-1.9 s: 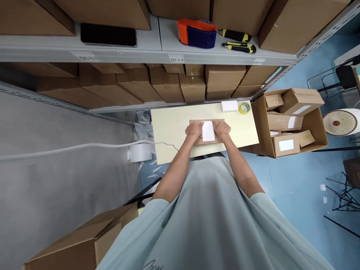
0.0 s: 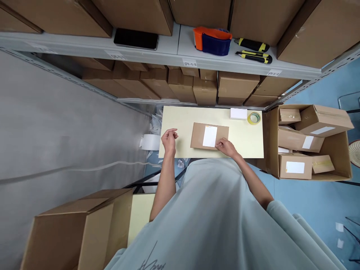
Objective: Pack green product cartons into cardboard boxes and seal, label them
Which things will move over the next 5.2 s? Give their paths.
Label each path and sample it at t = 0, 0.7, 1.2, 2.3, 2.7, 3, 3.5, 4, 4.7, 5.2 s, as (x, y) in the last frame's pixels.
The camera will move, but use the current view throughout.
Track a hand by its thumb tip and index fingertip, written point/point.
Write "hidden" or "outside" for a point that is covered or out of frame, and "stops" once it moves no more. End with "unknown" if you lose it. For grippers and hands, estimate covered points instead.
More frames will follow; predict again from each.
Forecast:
left hand: (174, 131)/(176, 130) (189, 134)/(187, 131) (188, 138)/(188, 138) (193, 140)/(192, 138) (194, 140)/(193, 140) (194, 140)/(192, 138) (185, 139)/(185, 136) (188, 140)/(183, 134) (196, 142)/(191, 136) (199, 135)/(195, 131)
right hand: (217, 146)/(217, 146) (217, 145)/(217, 146) (230, 146)/(232, 148) (226, 149)/(228, 147) (226, 150)/(227, 148) (225, 150)/(227, 148) (226, 150)/(227, 148) (225, 151)/(227, 148) (229, 141)/(230, 134) (228, 135)/(229, 133)

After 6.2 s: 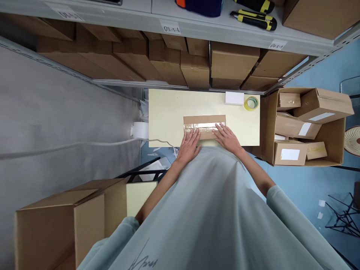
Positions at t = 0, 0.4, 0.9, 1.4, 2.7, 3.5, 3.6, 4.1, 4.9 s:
small cardboard box with white label: (205, 127) (205, 128) (205, 129) (189, 117) stops
orange and blue tape dispenser: (200, 6) (200, 6) (200, 6) (200, 6) (215, 113) (224, 128) (224, 129) (239, 133) (229, 129)
left hand: (201, 145)/(201, 132) (196, 139)/(184, 128) (191, 127)/(186, 124) (179, 113)/(171, 106) (197, 110)/(200, 106) (205, 126)/(206, 127) (205, 128)/(205, 129) (189, 138)/(188, 138) (190, 134)/(186, 131)
right hand: (216, 140)/(211, 130) (220, 140)/(225, 125) (223, 123)/(223, 126) (210, 114)/(208, 114) (212, 124)/(216, 118) (220, 138)/(225, 134) (221, 140)/(227, 138) (238, 139)/(242, 138) (228, 134)/(232, 132)

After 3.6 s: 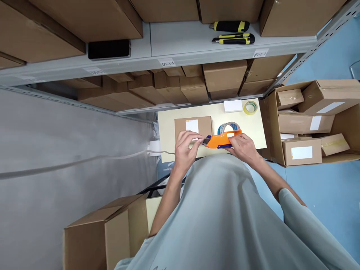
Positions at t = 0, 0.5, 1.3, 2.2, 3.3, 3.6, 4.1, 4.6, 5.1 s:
small cardboard box with white label: (193, 128) (193, 128) (193, 128) (193, 128) (192, 128) (193, 129) (198, 134) (199, 134) (191, 137)
orange and blue tape dispenser: (223, 137) (243, 137) (233, 135) (230, 138) (229, 139) (228, 141) (219, 151) (239, 128) (214, 136)
left hand: (203, 139)/(204, 140) (194, 150)/(194, 149) (196, 145)/(193, 143) (193, 144)/(183, 141) (200, 116)/(184, 116) (205, 120)/(199, 118) (214, 137)/(212, 132) (215, 140)/(213, 135) (204, 141)/(184, 134)
right hand: (222, 148)/(228, 144) (241, 144)/(246, 142) (232, 140)/(236, 137) (228, 143)/(232, 140) (228, 143)/(231, 141) (227, 145)/(230, 142) (223, 152)/(221, 150) (240, 132)/(241, 128) (214, 142)/(217, 138)

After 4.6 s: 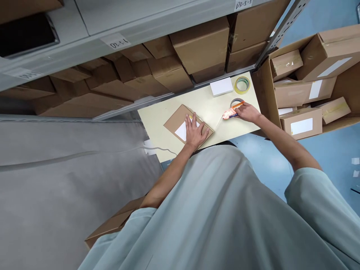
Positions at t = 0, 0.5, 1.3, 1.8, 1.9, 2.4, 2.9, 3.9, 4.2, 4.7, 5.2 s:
small cardboard box with white label: (188, 127) (180, 132) (176, 130) (183, 140) (183, 140) (180, 136) (177, 136) (180, 128) (179, 126) stops
orange and blue tape dispenser: (233, 110) (207, 124) (205, 132) (212, 136) (222, 123) (210, 126) (210, 136) (214, 131) (216, 130) (217, 132) (219, 129)
left hand: (208, 129)/(205, 124) (197, 132)/(173, 129) (189, 128)/(163, 125) (196, 150)/(181, 130) (196, 152)/(182, 130) (188, 152)/(186, 126) (175, 133)/(159, 143) (191, 125)/(166, 117) (191, 124)/(165, 117) (190, 123)/(166, 115) (190, 120)/(165, 116)
right hand: (234, 115)/(235, 110) (208, 131)/(211, 126) (207, 137)/(207, 132) (218, 137)/(215, 133) (226, 127)/(224, 124) (214, 128)/(212, 124) (216, 137)/(213, 136) (218, 134)/(218, 130) (219, 134)/(220, 130) (221, 135)/(223, 134) (219, 136)/(223, 133)

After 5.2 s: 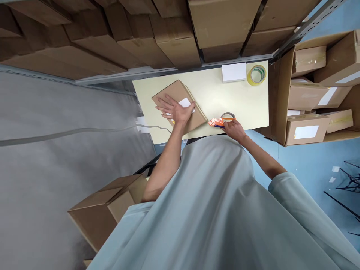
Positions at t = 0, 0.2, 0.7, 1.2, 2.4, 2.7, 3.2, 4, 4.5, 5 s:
orange and blue tape dispenser: (222, 121) (222, 123) (221, 123) (226, 127) (234, 99) (227, 104) (213, 120) outside outside outside
left hand: (194, 105)/(165, 95) (193, 104)/(165, 95) (193, 104)/(166, 94) (193, 104)/(166, 94) (198, 109)/(172, 98) (199, 106)/(173, 95) (188, 131)/(179, 99) outside outside (189, 134)/(171, 124)
right hand: (221, 128)/(225, 126) (223, 129)/(226, 126) (223, 127)/(224, 124) (231, 128)/(229, 129) (228, 102)/(235, 103) (222, 111)/(225, 112) (212, 124)/(215, 129) outside outside (203, 132)/(207, 117)

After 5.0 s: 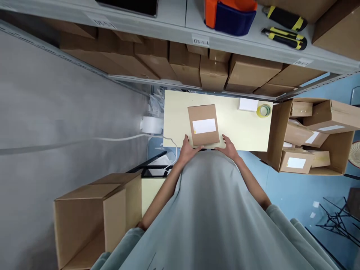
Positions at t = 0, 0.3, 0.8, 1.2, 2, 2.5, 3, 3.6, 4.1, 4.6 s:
small cardboard box with white label: (204, 125) (204, 124) (208, 124) (208, 120) (219, 120) (212, 126) (206, 130) (260, 149) (342, 156) (352, 153)
left hand: (203, 145)/(188, 133) (202, 144)/(195, 134) (195, 117)/(195, 125) (212, 125)/(215, 112) (197, 113)/(198, 115) (200, 122)/(194, 117) (189, 124)/(191, 119) (250, 141)/(247, 131) (333, 157)/(334, 143) (290, 147)/(288, 142)
right hand: (215, 146)/(220, 134) (213, 141)/(216, 132) (222, 120)/(223, 132) (211, 123)/(214, 111) (238, 122)/(243, 111) (229, 129)/(229, 124) (223, 134)/(223, 129) (279, 166)/(277, 157) outside (324, 150)/(317, 144)

